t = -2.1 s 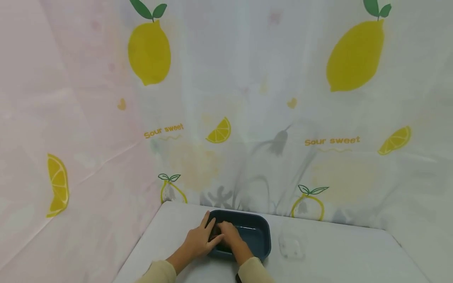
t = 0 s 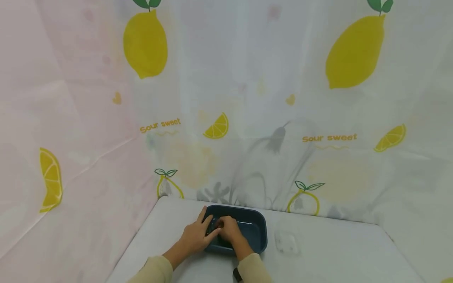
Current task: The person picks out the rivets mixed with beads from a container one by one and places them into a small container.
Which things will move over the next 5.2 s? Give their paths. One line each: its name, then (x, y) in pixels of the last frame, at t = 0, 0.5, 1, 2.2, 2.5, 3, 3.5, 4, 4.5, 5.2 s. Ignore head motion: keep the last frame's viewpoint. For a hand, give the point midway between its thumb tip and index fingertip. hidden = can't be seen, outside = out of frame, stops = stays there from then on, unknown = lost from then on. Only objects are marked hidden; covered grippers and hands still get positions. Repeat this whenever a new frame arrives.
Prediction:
small metal rivet: hidden hidden hidden hidden (222, 223) (231, 219) (246, 217) (265, 216) (281, 218) (290, 223)
right hand: (212, 230) (212, 230) (212, 230) (216, 228) (217, 227) (226, 223) (241, 218) (261, 217) (277, 219) (287, 224)

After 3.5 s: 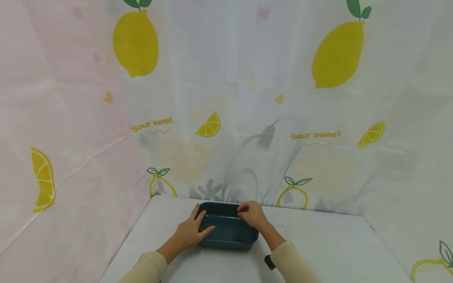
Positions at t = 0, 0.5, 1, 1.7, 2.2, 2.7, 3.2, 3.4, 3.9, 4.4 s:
small metal rivet: (238, 212) (257, 211) (271, 213) (280, 217) (280, 219) (279, 221) (280, 221) (279, 221) (280, 222) hidden
right hand: (234, 214) (252, 212) (268, 213) (277, 218) (278, 221) (278, 223) (278, 222) (277, 222) (278, 223) (277, 217)

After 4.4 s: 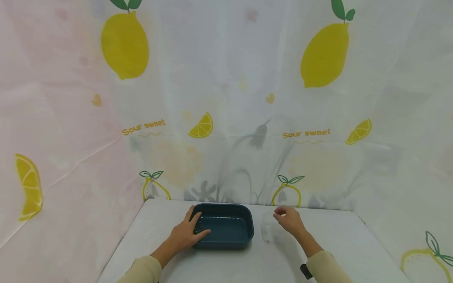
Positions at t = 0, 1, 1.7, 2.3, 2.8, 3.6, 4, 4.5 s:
right hand: (271, 215) (234, 213) (229, 213) (229, 214) (226, 215) (216, 218) (209, 219) (203, 222)

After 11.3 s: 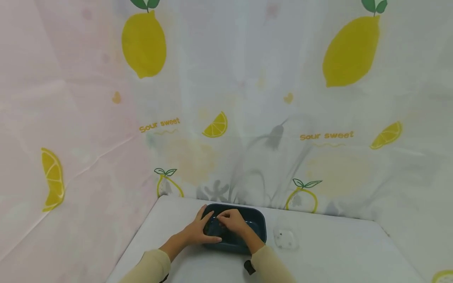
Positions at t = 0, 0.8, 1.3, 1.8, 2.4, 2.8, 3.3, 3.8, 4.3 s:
small metal rivet: (217, 218) (233, 212) (241, 215) (259, 214) (284, 217) (291, 223) (295, 227) (292, 231) (293, 232)
right hand: (213, 219) (230, 217) (237, 219) (256, 217) (281, 219) (288, 225) (292, 229) (289, 234) (289, 234)

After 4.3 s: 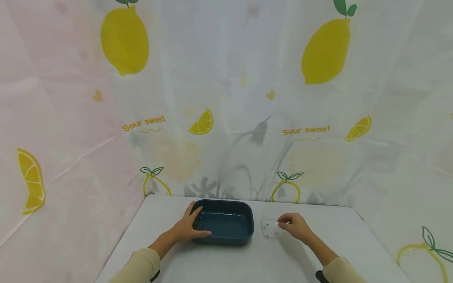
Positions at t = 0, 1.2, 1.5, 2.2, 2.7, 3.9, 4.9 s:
right hand: (275, 224) (267, 205) (258, 204) (247, 208) (237, 207) (212, 210) (200, 213)

